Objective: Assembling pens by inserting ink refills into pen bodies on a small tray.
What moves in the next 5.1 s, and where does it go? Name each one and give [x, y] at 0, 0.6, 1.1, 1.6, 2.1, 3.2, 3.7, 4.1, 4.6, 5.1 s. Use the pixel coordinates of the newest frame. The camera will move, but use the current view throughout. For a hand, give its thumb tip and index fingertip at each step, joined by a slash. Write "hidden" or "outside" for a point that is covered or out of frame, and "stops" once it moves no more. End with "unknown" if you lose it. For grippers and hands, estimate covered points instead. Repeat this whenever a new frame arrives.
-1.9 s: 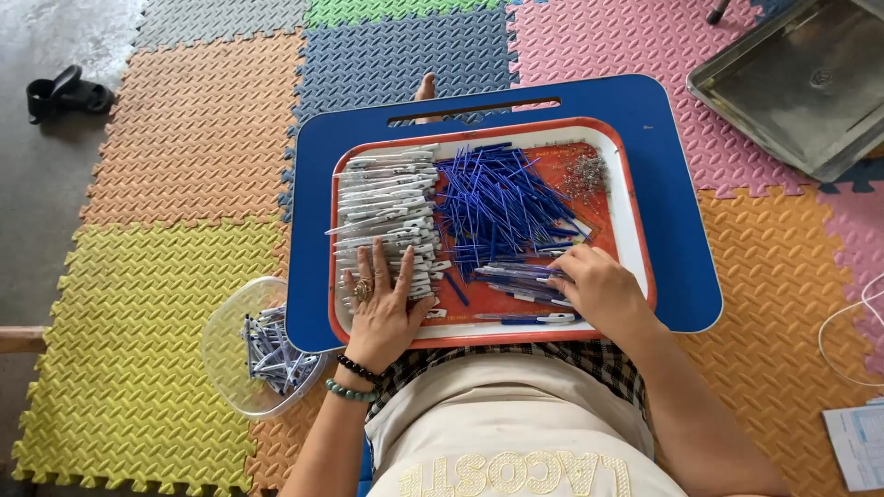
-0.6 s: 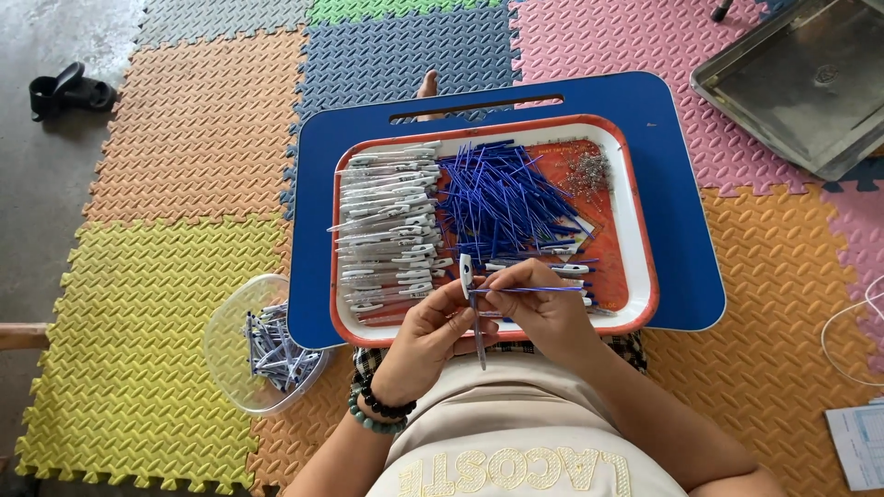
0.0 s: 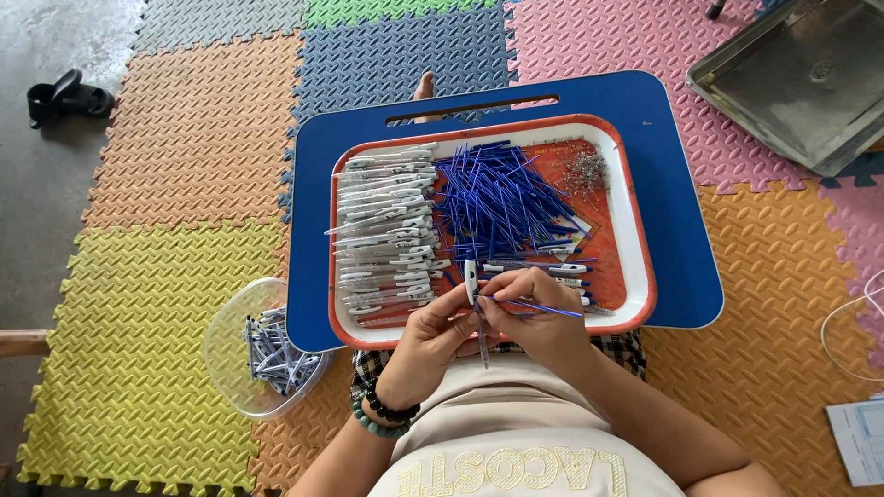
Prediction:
white and clear pen body: [478, 312] [479, 309] [477, 308] [475, 312] [459, 317] [448, 310] [424, 324] [412, 325] [392, 273] hidden
thin blue ink refill: [532, 305] [532, 311] [529, 312] [534, 258] [521, 231] hidden [468, 264] [500, 244] [627, 158] [640, 153]
left hand: [475, 317]/[479, 281] [476, 316]/[474, 280] [478, 316]/[473, 280] [470, 311]/[471, 278] [456, 325]/[472, 294] [443, 307]/[449, 277] [422, 300]/[435, 291] [414, 300]/[422, 266] [375, 283]/[388, 275] [389, 285]/[395, 268]
right hand: [481, 304]/[495, 302] [481, 296]/[495, 300] [480, 296]/[493, 302] [497, 259]/[500, 245] [484, 245]/[485, 254] [479, 232]/[483, 200] [486, 247]/[458, 253] [497, 245]/[483, 248] [609, 163]/[608, 163] [627, 155]/[616, 160]

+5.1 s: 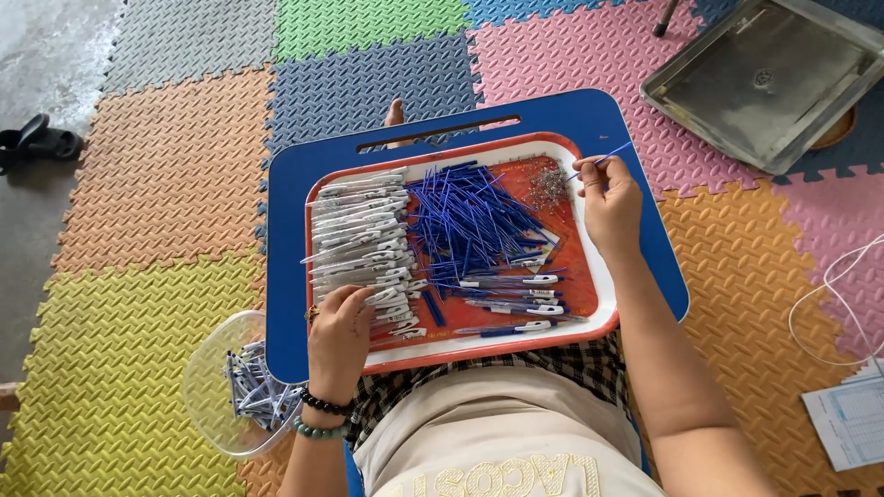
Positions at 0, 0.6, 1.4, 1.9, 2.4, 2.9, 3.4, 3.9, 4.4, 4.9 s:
white and clear pen body: [522, 280] [522, 280] [458, 327] [448, 318] [451, 321] [451, 322] [452, 319] [446, 319] [446, 336] [440, 341]
thin blue ink refill: [599, 160] [550, 206] [470, 280] [504, 244] [498, 285] [496, 305] [492, 331] [509, 272] [519, 247] [496, 257]
blue ink refill with plunger: hidden hidden hidden hidden hidden hidden hidden [447, 302] [463, 282] hidden
left hand: [369, 304]/[374, 287] [440, 309]/[452, 299] [449, 323]/[454, 295] [443, 319]/[442, 282] [447, 322]/[447, 287] [448, 323]/[448, 285] [451, 322]/[443, 284] [442, 319]/[441, 291] [445, 338]/[450, 311] [440, 338]/[445, 300]
right hand: [588, 162]/[578, 168] [535, 263]/[528, 252] [454, 301]/[450, 294] [504, 259]/[477, 285] [458, 305]/[461, 298] [452, 316]/[457, 310] [446, 319]/[455, 323] [469, 281]/[464, 270] [475, 244]/[466, 248] [473, 243]/[497, 186]

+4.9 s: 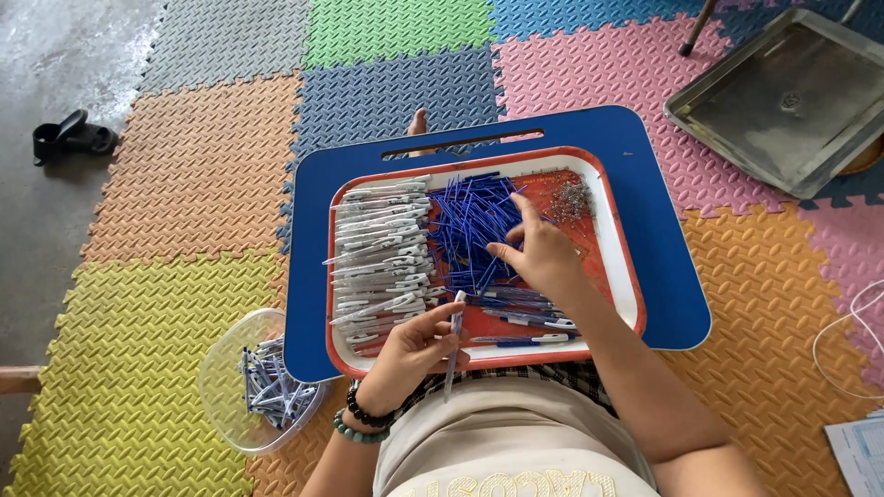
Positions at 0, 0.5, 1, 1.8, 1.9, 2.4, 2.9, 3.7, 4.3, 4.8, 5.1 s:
white and clear pen body: [454, 344] [441, 342] [421, 348] [385, 281] hidden hidden hidden hidden hidden hidden hidden
white and clear pen body: hidden hidden hidden [511, 292] [511, 292] [511, 292] [519, 276] [456, 315] [461, 320] stops
thin blue ink refill: [515, 263] [493, 271] [472, 279] [618, 174] [612, 174] hidden hidden [517, 271] [512, 303] [515, 314] [511, 323]
left hand: [454, 340]/[461, 303] [447, 312]/[453, 313] [430, 316]/[434, 316] [386, 289]/[388, 276] [398, 290]/[383, 258] [438, 306]/[411, 259] [436, 305]/[448, 285] [452, 312]/[460, 285] [455, 319]/[462, 291] [464, 323]/[468, 292] [467, 324]/[467, 291]
right hand: [491, 248]/[518, 192] [470, 297]/[453, 300] [476, 280]/[458, 285] [607, 170]/[602, 179] [601, 171]/[598, 181] [567, 273]/[564, 264] [568, 273]/[561, 266] [497, 278]/[488, 287] [476, 320]/[487, 304] [473, 320]/[481, 309] [469, 320]/[482, 311]

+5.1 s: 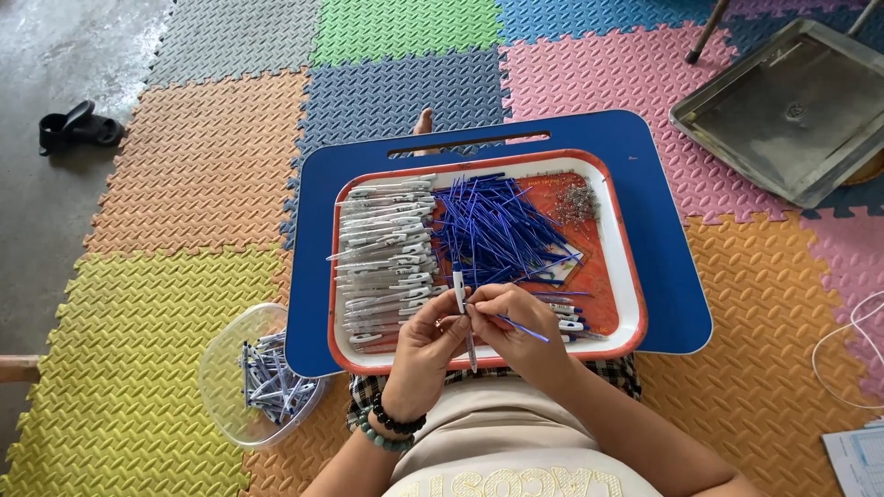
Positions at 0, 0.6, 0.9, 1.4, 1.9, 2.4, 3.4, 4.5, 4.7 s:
white and clear pen body: [466, 320] [461, 327] [459, 335] [442, 351] [437, 361] [431, 354] hidden hidden hidden
thin blue ink refill: [511, 323] [531, 270] [511, 267] [552, 228] [557, 214] [562, 202] [579, 260] [569, 304] [568, 313]
blue ink refill with plunger: hidden [462, 309] [462, 316] [488, 266] [489, 252] [487, 268] hidden hidden hidden
left hand: [467, 324]/[468, 291] [459, 327]/[465, 298] [460, 337]/[468, 307] [448, 348]/[457, 325] [440, 354]/[445, 296] [433, 341]/[432, 292] [409, 290]/[407, 262] [503, 324]/[520, 309] [508, 320]/[510, 296]
right hand: [470, 320]/[483, 310] [487, 288]/[479, 266] [471, 276]/[473, 283] [526, 214]/[517, 223] [531, 196]/[526, 209] [526, 191]/[530, 195] [559, 279]/[562, 273] [568, 308]/[573, 298] [552, 312]/[556, 300]

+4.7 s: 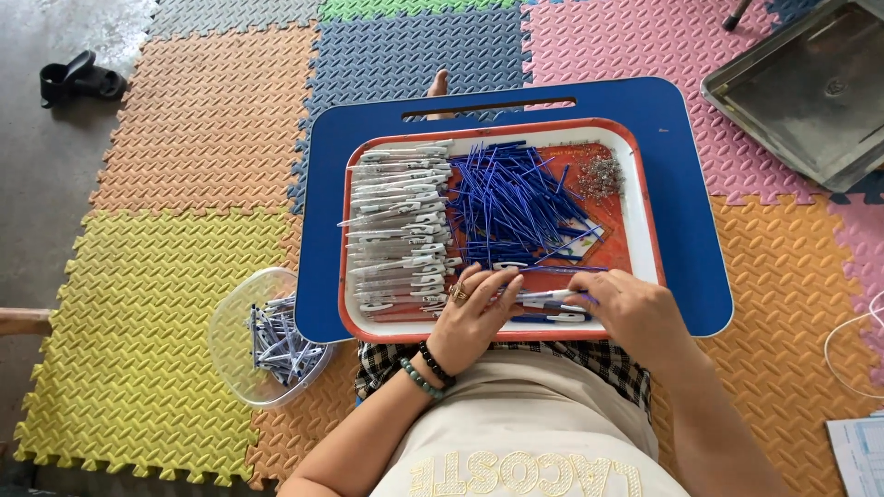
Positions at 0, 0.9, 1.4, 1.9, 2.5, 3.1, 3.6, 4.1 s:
white and clear pen body: [536, 297] [475, 301] [485, 282] [492, 296] stops
thin blue ink refill: [587, 297] [406, 205] [541, 227] [544, 274] [540, 286] [538, 280] [533, 281] [529, 235]
left hand: [525, 301]/[528, 278] [482, 304]/[487, 289] [483, 288]/[485, 266] [485, 295]/[485, 265] [490, 295]/[484, 262] [488, 294]/[485, 263] [486, 293]/[483, 263] [484, 288]/[482, 260]
right hand: [571, 295]/[576, 282] [414, 214]/[411, 203] [500, 240]/[506, 234] [496, 284]/[506, 278] [495, 283]/[504, 284] [497, 283]/[506, 281] [494, 282]/[504, 281] [503, 260]/[517, 194]

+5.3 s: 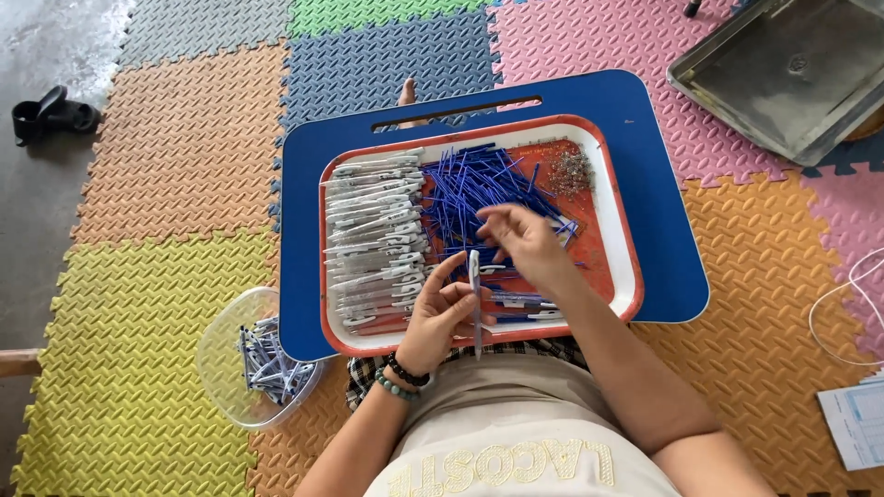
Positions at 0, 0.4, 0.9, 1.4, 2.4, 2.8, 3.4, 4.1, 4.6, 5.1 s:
white and clear pen body: [477, 304] [434, 301] [406, 332] [381, 271] hidden hidden hidden hidden hidden hidden
white and clear pen body: hidden hidden hidden [508, 270] [508, 270] [504, 270] [455, 295] [469, 319] stops
thin blue ink refill: hidden hidden [467, 273] [527, 232] hidden hidden hidden [519, 297] [528, 330] [526, 330]
left hand: [469, 296]/[463, 257] [433, 281]/[447, 274] [411, 308]/[420, 304] [379, 283]/[363, 246] [407, 277]/[417, 263] [464, 306]/[477, 295] [444, 288]/[451, 269] [470, 320]/[470, 283] stops
right hand: [493, 215]/[480, 211] [473, 260]/[456, 265] [490, 254]/[471, 253] [539, 220]/[526, 223] [568, 263]/[550, 256] [533, 278]/[538, 259] [501, 275]/[493, 300] [475, 314]/[484, 303] [477, 319]/[489, 319] [478, 316]/[490, 319]

